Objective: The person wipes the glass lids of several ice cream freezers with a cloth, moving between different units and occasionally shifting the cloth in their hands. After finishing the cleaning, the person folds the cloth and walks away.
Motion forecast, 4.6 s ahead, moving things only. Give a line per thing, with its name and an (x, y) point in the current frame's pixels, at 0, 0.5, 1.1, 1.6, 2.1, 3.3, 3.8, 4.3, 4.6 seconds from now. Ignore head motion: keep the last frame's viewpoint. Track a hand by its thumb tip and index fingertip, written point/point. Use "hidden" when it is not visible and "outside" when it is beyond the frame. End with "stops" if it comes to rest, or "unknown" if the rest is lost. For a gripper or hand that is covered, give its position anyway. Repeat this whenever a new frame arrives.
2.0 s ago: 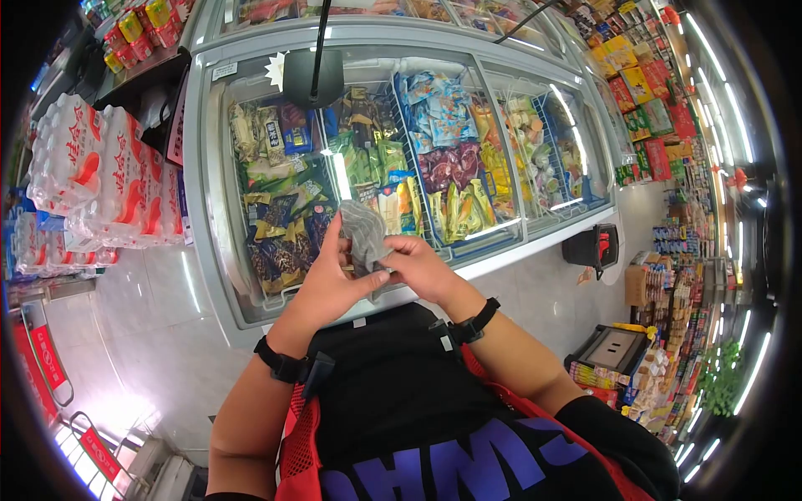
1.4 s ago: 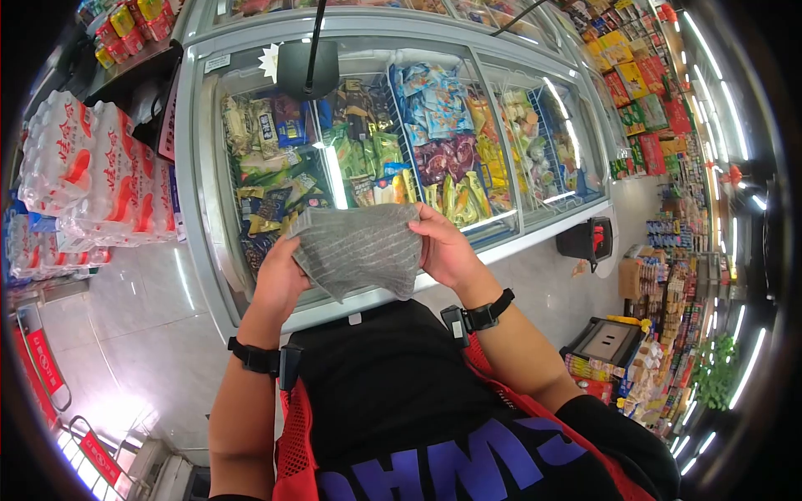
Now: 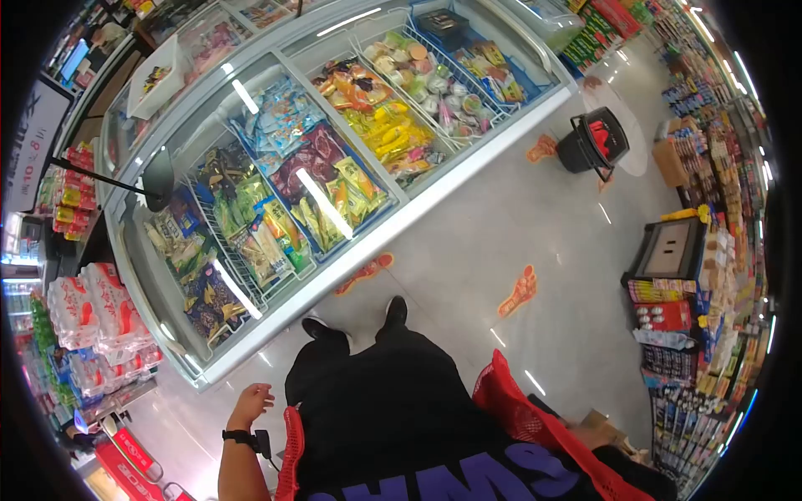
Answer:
gray striped cloth: (637, 323) (718, 240) (620, 247) (83, 251) (92, 289) (90, 295) (93, 290) (67, 273) (81, 270)
left hand: (266, 388)/(270, 388) (252, 311)/(255, 310) (245, 354)/(247, 359) (113, 289)/(131, 264) (95, 314)/(99, 283) (62, 327)/(46, 290) (80, 331)/(63, 306) (42, 301)/(51, 298) (44, 287)/(58, 277)
right hand: (571, 405)/(576, 405) (705, 282)/(710, 279) (564, 322)/(570, 320) (74, 208)/(79, 200) (75, 250)/(72, 241) (114, 234)/(114, 236) (124, 253)/(118, 228) (75, 219)/(83, 203) (85, 203)/(96, 199)

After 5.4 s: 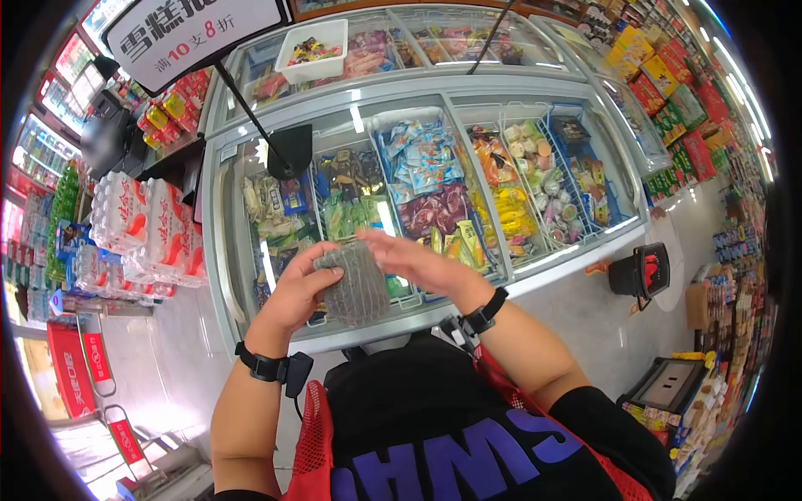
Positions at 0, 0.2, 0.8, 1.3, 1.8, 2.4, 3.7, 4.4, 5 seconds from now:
gray striped cloth: (355, 283) (360, 284) (304, 224) (256, 235) (233, 173) (239, 195) (294, 205) (276, 279) (288, 320)
left hand: (339, 269)/(344, 252) (342, 271)/(343, 259) (252, 275)/(244, 258) (219, 229)/(210, 218) (221, 230)/(212, 220) (220, 228)/(211, 216) (223, 227)/(214, 218) (221, 226)/(212, 217) (227, 230)/(213, 219)
right hand: (375, 256)/(360, 238) (382, 266)/(356, 267) (301, 239)/(303, 226) (253, 259)/(252, 237) (225, 193)/(224, 179) (238, 214)/(234, 198) (295, 224)/(286, 202) (280, 305)/(268, 285) (274, 353)/(274, 323)

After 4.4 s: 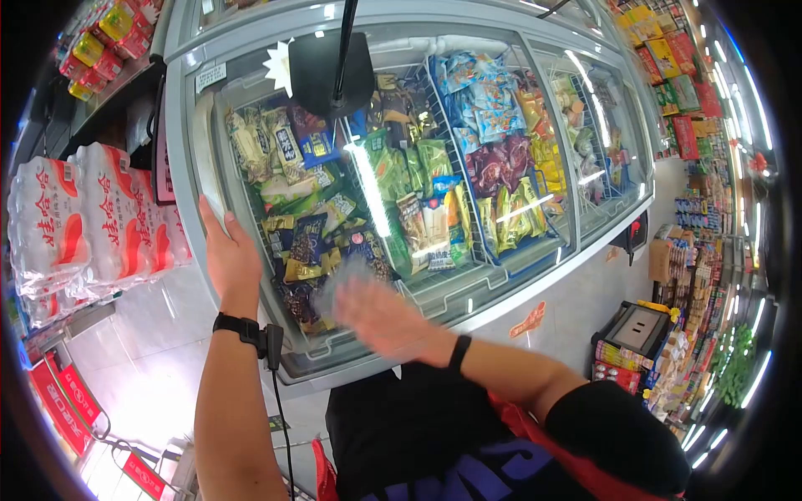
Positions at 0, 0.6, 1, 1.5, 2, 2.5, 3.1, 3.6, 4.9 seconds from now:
gray striped cloth: (346, 289) (371, 341) (577, 240) (495, 243) (376, 239) (576, 180) (378, 173) (438, 38) (540, 72)
left hand: (227, 214)/(201, 197) (230, 214)/(198, 197) (227, 215)/(195, 202) (218, 219)/(187, 212) (219, 219)/(190, 215) (213, 224)/(185, 221) (223, 221)/(194, 214) stops
right hand: (362, 328)/(340, 303) (366, 392)/(356, 353) (554, 241)/(574, 231) (481, 285)/(483, 243) (367, 301)/(367, 242) (563, 189)/(579, 175) (381, 233)/(368, 181) (410, 62)/(416, 33) (523, 86)/(535, 69)

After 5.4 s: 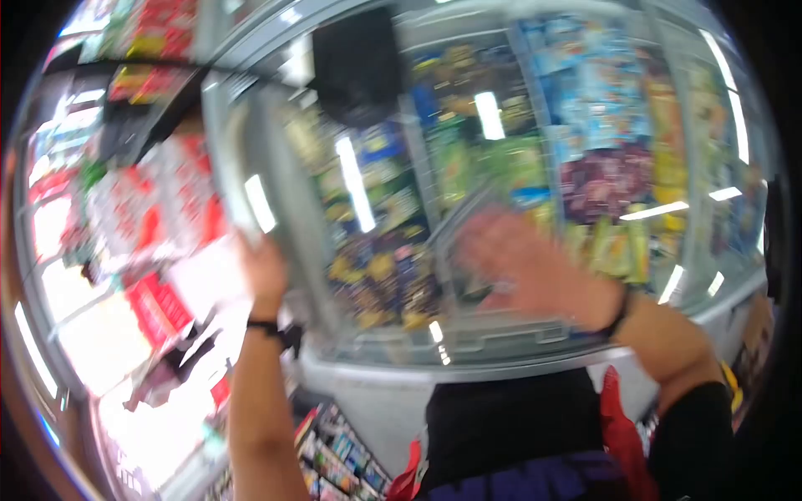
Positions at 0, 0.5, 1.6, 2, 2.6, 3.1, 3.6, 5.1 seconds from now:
gray striped cloth: (474, 232) (574, 206) (684, 143) (459, 310) (599, 309) (500, 160) (563, 6) (667, 473)
left hand: (264, 233)/(240, 221) (262, 230)/(242, 225) (258, 231)/(236, 222) (258, 232)/(235, 221) (257, 231)/(235, 222) (256, 234)/(239, 223) (256, 236)/(237, 223) (385, 373)/(351, 354)
right hand: (487, 298)/(466, 248) (551, 265)/(558, 203) (649, 164)/(673, 135) (456, 379)/(440, 336) (580, 361)/(589, 312) (482, 256)/(484, 172) (539, 35)/(548, 5) (672, 477)/(680, 467)

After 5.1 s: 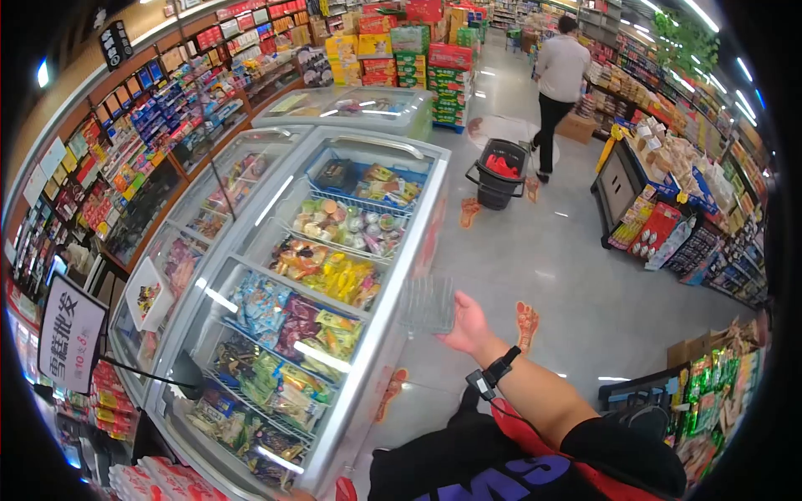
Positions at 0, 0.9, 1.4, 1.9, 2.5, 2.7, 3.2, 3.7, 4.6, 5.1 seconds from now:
gray striped cloth: (427, 306) (459, 222) (406, 189) (347, 190) (305, 268) (359, 296) (356, 295) (342, 295) (324, 299) (242, 258)
left hand: (295, 484)/(278, 491) (403, 418)/(405, 423) (413, 388)/(410, 389) (421, 357)/(418, 362) (354, 375)/(364, 388) (356, 377)/(367, 390) (357, 377)/(367, 391) (356, 376)/(366, 389) (363, 381)/(371, 391) (351, 374)/(364, 386)
right hand: (452, 290)/(423, 289) (463, 205)/(455, 208) (409, 171)/(398, 177) (349, 191)/(345, 195) (328, 279)/(305, 276) (384, 286)/(360, 299) (377, 286)/(360, 300) (348, 287)/(344, 297) (348, 289)/(327, 301) (252, 267)/(241, 261)

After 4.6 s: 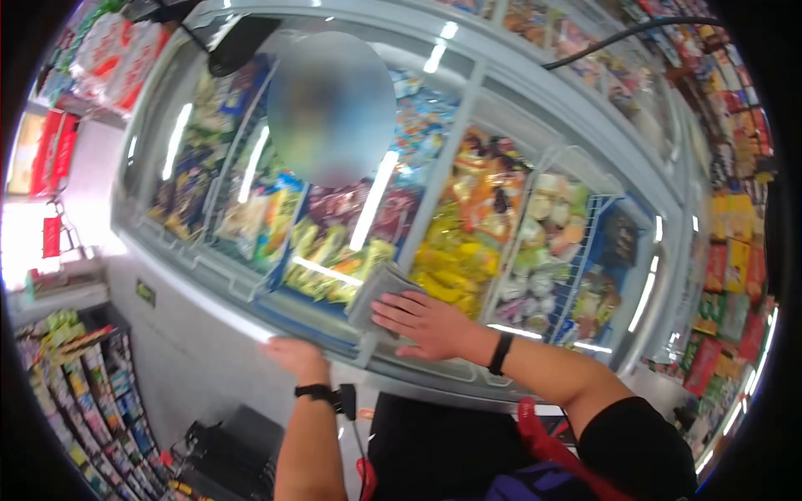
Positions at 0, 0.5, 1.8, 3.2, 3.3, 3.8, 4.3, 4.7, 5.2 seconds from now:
gray striped cloth: (386, 301) (472, 98) hidden (405, 355) (425, 344) (490, 326) (603, 218) (595, 283) (566, 368)
right hand: (400, 351)/(378, 313) (453, 124)/(465, 94) unknown

